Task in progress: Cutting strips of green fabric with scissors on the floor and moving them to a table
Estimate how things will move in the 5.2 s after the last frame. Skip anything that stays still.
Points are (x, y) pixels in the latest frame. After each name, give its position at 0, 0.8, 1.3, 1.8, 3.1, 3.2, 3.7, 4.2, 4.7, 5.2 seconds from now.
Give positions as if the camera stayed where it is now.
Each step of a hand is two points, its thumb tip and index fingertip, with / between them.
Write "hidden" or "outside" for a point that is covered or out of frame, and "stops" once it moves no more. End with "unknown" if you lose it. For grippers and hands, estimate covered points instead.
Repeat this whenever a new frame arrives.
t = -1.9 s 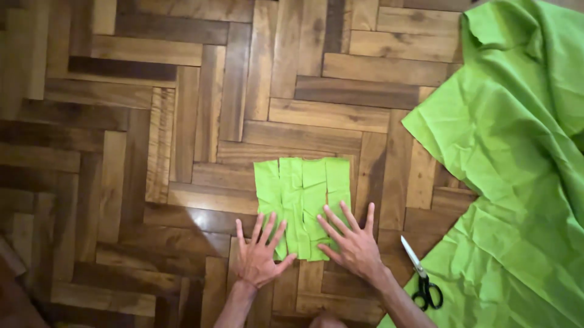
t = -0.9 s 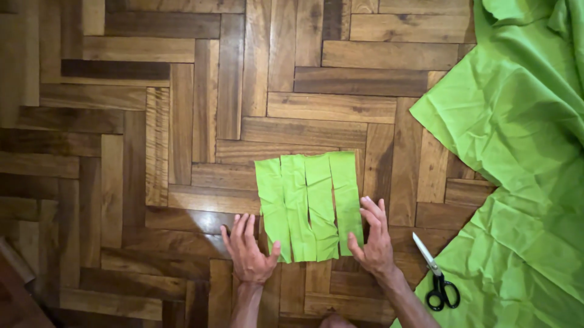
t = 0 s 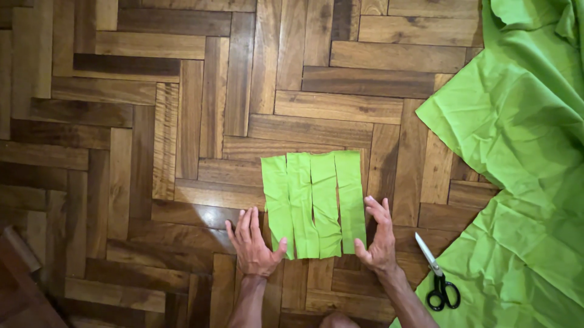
green fabric strip: (351, 202) (351, 202) (351, 202) (351, 202) (351, 202) (351, 202) (341, 193) (347, 193) stops
left hand: (286, 237)/(255, 209) (287, 236)/(259, 209) (287, 235)/(259, 208) (286, 235)/(258, 209) (302, 246)/(293, 212) stops
right hand: (354, 239)/(366, 209) (349, 234)/(361, 208) (340, 235)/(351, 207) (347, 231)/(361, 207) (323, 238)/(332, 203) (323, 238)/(330, 204) (324, 237)/(331, 203) (327, 233)/(338, 200) stops

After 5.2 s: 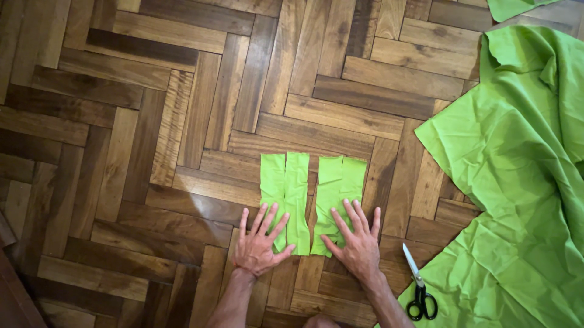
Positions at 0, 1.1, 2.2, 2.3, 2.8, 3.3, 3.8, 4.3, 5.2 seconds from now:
green fabric strip: (272, 199) (273, 199) (271, 195) (271, 194) (272, 194) (267, 196) (266, 195) (266, 195) (283, 190)
green fabric strip: (328, 204) (328, 204) (321, 225) (321, 224) (322, 223) (318, 198) stops
green fabric strip: (351, 199) (352, 198) (345, 213) (345, 212) (345, 213) (342, 186) (341, 193) (339, 195) (342, 201)
left hand: (293, 250)/(286, 215) (294, 249)/(286, 214) (293, 243)/(285, 210) (294, 243)/(285, 210) (294, 244)/(286, 210) (294, 245)/(285, 212) (292, 245)/(284, 211) (292, 243)/(284, 210) (291, 239)/(277, 205)
right hand: (320, 239)/(334, 209) (320, 239)/(333, 209) (318, 263)/(327, 228) (317, 264)/(326, 228) (315, 263)/(327, 227) (316, 238)/(324, 200) (340, 234)/(342, 208) (337, 241)/(340, 213) (355, 235)/(365, 211)

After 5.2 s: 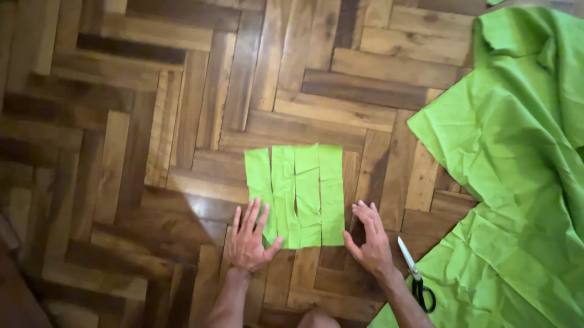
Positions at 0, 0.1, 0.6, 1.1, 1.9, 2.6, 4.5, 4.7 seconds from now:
green fabric strip: (261, 193) (264, 201) (323, 181) stops
green fabric strip: (332, 195) (332, 195) (332, 195) (337, 194) (474, 169) (468, 160) (540, 150) (540, 150)
black-handled scissors: (415, 274) (415, 274) (418, 288) (411, 281) (421, 286) (421, 286) hidden (447, 314)
left hand: (281, 241)/(266, 207) (282, 240)/(266, 207) (281, 239)/(261, 208) (345, 167)/(341, 152) (456, 140)/(447, 121) (434, 128)/(426, 117) (500, 206)/(490, 176) (497, 207)/(486, 178)
right hand: (345, 235)/(353, 211) (349, 236)/(357, 210) (416, 306)/(420, 294) (407, 314)/(421, 290) (499, 198)/(501, 202) (480, 203)/(487, 208) unknown

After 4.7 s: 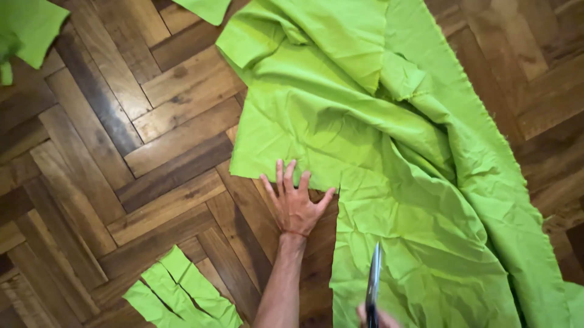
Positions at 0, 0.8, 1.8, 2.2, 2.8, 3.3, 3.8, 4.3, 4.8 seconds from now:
black-handled scissors: (372, 293) (343, 224) (339, 211) (340, 201) (341, 188) (343, 190) (364, 250) (390, 197) (390, 174)
left hand: (335, 189)/(309, 173) (336, 189)/(309, 174) (335, 188)/(308, 173) (333, 188)/(309, 174) (333, 189)/(310, 176) (333, 188)/(308, 173) (315, 173)/(296, 166) (341, 169)/(283, 157) (340, 173)/(279, 160)
right hand: (370, 309)/(363, 317) (334, 247)/(332, 253) (325, 233)/(329, 237) (327, 223)/(331, 228) (328, 207)/(329, 214) (336, 211)/(331, 214) (368, 269)/(360, 271) (415, 218)/(397, 224) (413, 186)/(404, 181)

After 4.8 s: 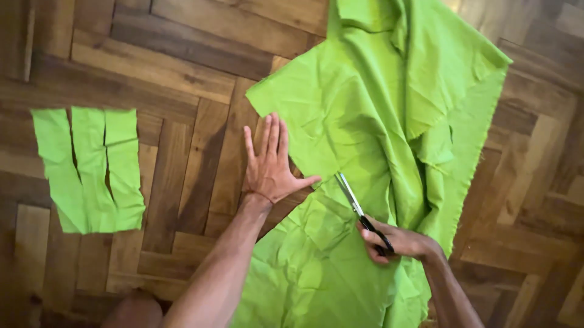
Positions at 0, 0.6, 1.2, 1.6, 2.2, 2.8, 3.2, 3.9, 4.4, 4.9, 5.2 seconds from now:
black-handled scissors: (359, 211) (358, 202) (360, 203) (361, 203) (361, 200) (354, 189) (348, 183) (345, 172) (334, 163) (325, 151) (322, 149)
right hand: (365, 233)/(357, 220) (365, 238)/(360, 212) (366, 243)/(363, 210) (373, 240)/(362, 208) (369, 237)/(364, 210) (363, 224)/(354, 209) (358, 218)/(350, 208) (355, 208)/(344, 192) (341, 194)/(338, 191) (333, 182)/(332, 179) (329, 179)/(330, 178)

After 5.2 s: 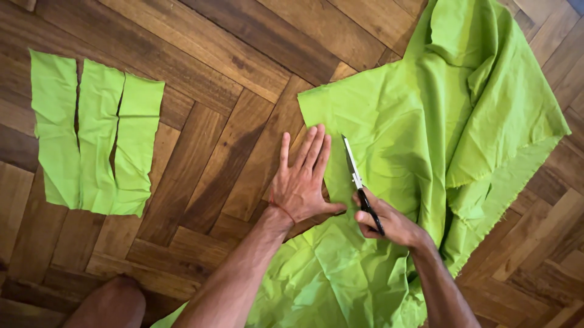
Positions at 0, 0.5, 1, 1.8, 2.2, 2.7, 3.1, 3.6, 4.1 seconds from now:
green fabric strip: (334, 153) (334, 153) (334, 153) (334, 153) (334, 153) (334, 153) (334, 153) (311, 152) (209, 183)
black-handled scissors: (357, 180) (354, 172) (350, 158) (349, 148) (344, 139) (341, 129) (342, 121) (386, 236) (308, 259)
left hand: (348, 206)/(329, 137) (348, 207)/(330, 135) (345, 201)/(329, 135) (344, 200)/(330, 133) (344, 201)/(328, 134) (344, 200)/(328, 135) (339, 202)/(328, 136) (320, 187)/(300, 141) (170, 153)/(153, 127)
right hand: (357, 215)/(356, 212) (352, 206)/(354, 205) (347, 194)/(351, 193) (349, 184)/(347, 183) (342, 174)/(342, 173) (336, 165)/(339, 165) (337, 158)/(337, 158) (349, 241)/(358, 240) (266, 260)/(289, 256)

